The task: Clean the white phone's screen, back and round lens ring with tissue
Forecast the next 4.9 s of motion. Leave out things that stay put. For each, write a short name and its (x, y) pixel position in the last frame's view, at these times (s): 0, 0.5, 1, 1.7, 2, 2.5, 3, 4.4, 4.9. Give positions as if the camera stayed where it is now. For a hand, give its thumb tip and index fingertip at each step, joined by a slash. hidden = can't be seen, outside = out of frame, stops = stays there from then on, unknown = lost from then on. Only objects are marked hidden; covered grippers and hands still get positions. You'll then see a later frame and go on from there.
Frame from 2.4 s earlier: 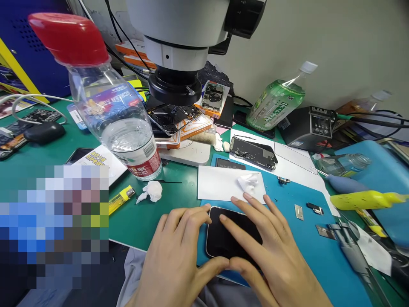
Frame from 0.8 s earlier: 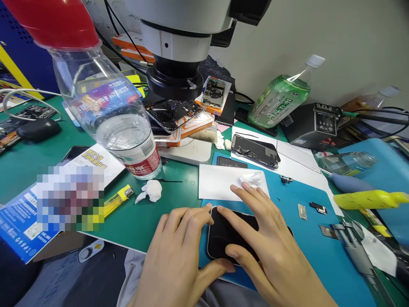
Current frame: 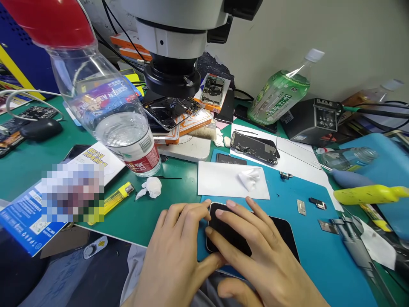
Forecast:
yellow squeeze bottle: (366, 195) (366, 195) (366, 195) (366, 195) (366, 195) (366, 195) (366, 195) (291, 265) (339, 285)
left hand: (207, 242)/(212, 209) (212, 243)/(211, 207) (205, 238)/(207, 216) (206, 236)/(206, 213) (222, 244)/(208, 206) (212, 247)/(214, 203) (238, 243)/(245, 209) (184, 216)/(182, 228) (185, 217)/(182, 229)
right hand: (216, 280)/(209, 227) (223, 246)/(211, 215) (222, 240)/(212, 211) (224, 237)/(218, 207) (328, 270)/(302, 234) (382, 303)/(394, 285) outside (305, 287)/(276, 248) outside/(317, 263)

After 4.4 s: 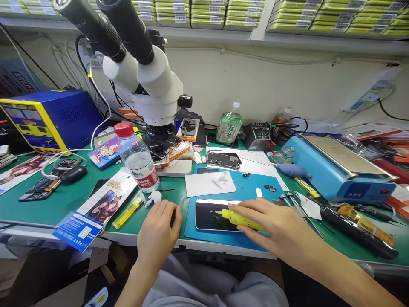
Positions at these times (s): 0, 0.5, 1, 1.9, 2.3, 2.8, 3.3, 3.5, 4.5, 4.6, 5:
crumpled white tissue: (221, 180) (221, 180) (221, 180) (221, 180) (221, 180) (222, 182) (237, 210) (237, 212) (237, 206) (230, 220) (221, 218)
yellow squeeze bottle: (242, 219) (264, 221) (277, 221) (308, 181) (303, 180) stops
left hand: (177, 208)/(177, 217) (178, 209)/(178, 217) (179, 210)/(177, 218) (174, 219)/(177, 216) (181, 211)/(180, 216) (191, 221)/(185, 202) (200, 234)/(201, 196) (200, 233)/(199, 192) (199, 227)/(196, 190) stops
right hand: (242, 221)/(228, 207) (266, 226)/(249, 210) (278, 225)/(262, 208) (305, 175)/(306, 170) (307, 174)/(329, 161) (222, 175)/(224, 174) (255, 220)/(248, 212) (247, 240)/(239, 212) (227, 247)/(231, 211) (223, 257)/(228, 216) (211, 258)/(220, 218)

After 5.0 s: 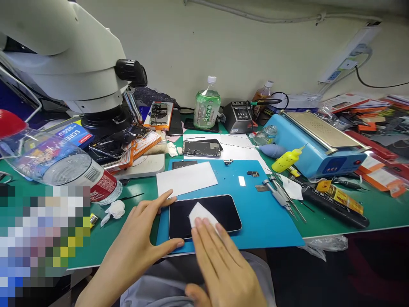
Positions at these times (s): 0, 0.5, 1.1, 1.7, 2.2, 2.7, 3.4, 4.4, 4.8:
crumpled white tissue: (201, 217) (221, 205) (190, 195) (172, 216) (180, 205) (228, 199) (230, 198) (233, 214) (201, 215)
left hand: (176, 234)/(170, 190) (175, 236)/(172, 189) (170, 235)/(168, 185) (169, 235)/(168, 186) (169, 233)/(168, 188) (173, 233)/(170, 190) (174, 234)/(171, 188) (174, 234)/(169, 188) (169, 240)/(168, 187)
right hand: (188, 273)/(197, 222) (202, 246)/(199, 211) (181, 234)/(178, 205) (173, 256)/(160, 227) (181, 248)/(174, 217) (230, 237)/(224, 209) (225, 236)/(221, 208) (226, 249)/(223, 228) (187, 258)/(185, 231)

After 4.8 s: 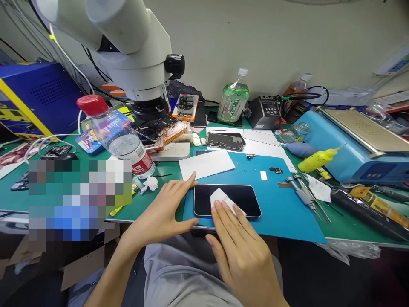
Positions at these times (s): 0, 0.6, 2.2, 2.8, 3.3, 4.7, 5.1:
crumpled white tissue: (222, 201) (202, 182) (319, 256) (278, 219) (270, 211) (233, 184) (248, 175)
left hand: (194, 216)/(197, 172) (179, 210)/(192, 172) (202, 211)/(204, 176) (202, 214)/(201, 172) (203, 212)/(195, 165) (201, 212)/(206, 174) (201, 212)/(206, 174)
right hand: (211, 232)/(210, 209) (196, 204)/(196, 186) (318, 229)/(293, 229) (254, 215)/(254, 179) (246, 214)/(244, 180) (236, 186)/(234, 186) (250, 175)/(251, 175)

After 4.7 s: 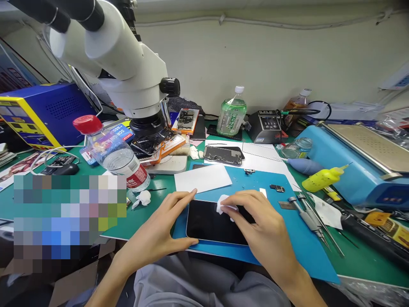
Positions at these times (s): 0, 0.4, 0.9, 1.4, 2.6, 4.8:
crumpled white tissue: (224, 204) (240, 194) (249, 193) (313, 244) (270, 225) (265, 251)
left hand: (192, 233)/(198, 191) (192, 233)/(197, 190) (192, 232)/(197, 190) (192, 232)/(197, 191) (193, 233)/(197, 190) (196, 238)/(193, 181)
right hand: (227, 206)/(224, 206) (243, 194)/(243, 195) (250, 188)/(250, 190) (281, 227)/(273, 204) (272, 218)/(267, 219) (241, 242)/(242, 202)

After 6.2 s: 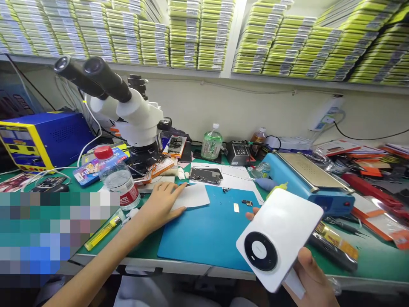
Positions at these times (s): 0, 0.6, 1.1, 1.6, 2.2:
white phone with round lens ring: (280, 239) (251, 237) (204, 213) (194, 228) (196, 230)
crumpled white tissue: (294, 283) (260, 282) (244, 246) (264, 242) (227, 232)
flat white rectangular tissue: (188, 197) (198, 235) stops
left hand: (183, 206)/(187, 186) (214, 276)/(208, 208) (191, 233)/(199, 200) (178, 242)/(193, 215) (172, 246)/(179, 205)
right hand: (303, 241)/(259, 210) (262, 253)/(234, 212) (244, 216)/(236, 205) (265, 228)/(261, 213) (227, 223)/(225, 215)

